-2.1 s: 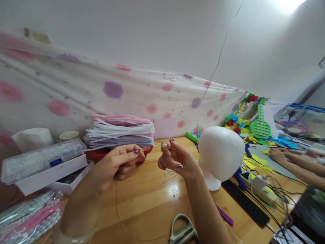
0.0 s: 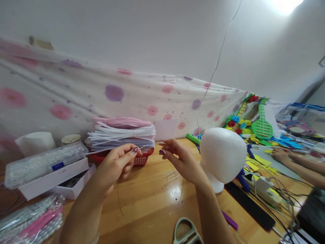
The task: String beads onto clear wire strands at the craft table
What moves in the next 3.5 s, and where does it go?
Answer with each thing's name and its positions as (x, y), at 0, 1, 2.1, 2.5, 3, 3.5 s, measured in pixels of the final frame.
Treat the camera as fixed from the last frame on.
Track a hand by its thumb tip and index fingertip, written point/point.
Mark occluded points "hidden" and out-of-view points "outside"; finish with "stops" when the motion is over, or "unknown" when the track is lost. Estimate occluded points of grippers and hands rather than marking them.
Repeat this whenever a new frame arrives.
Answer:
clear wire strand: (151, 145) (155, 146) (153, 145) (152, 154) (157, 149) (155, 146)
left hand: (142, 150)/(137, 155) (145, 152)/(141, 159) (143, 152)/(137, 154) (147, 157)/(140, 161) (142, 156)/(136, 161) (138, 152)/(138, 155)
right hand: (164, 150)/(161, 145) (171, 146)/(165, 147) (168, 145)/(167, 148) (166, 154)/(159, 158) (170, 147)/(169, 155) (172, 142)/(171, 149)

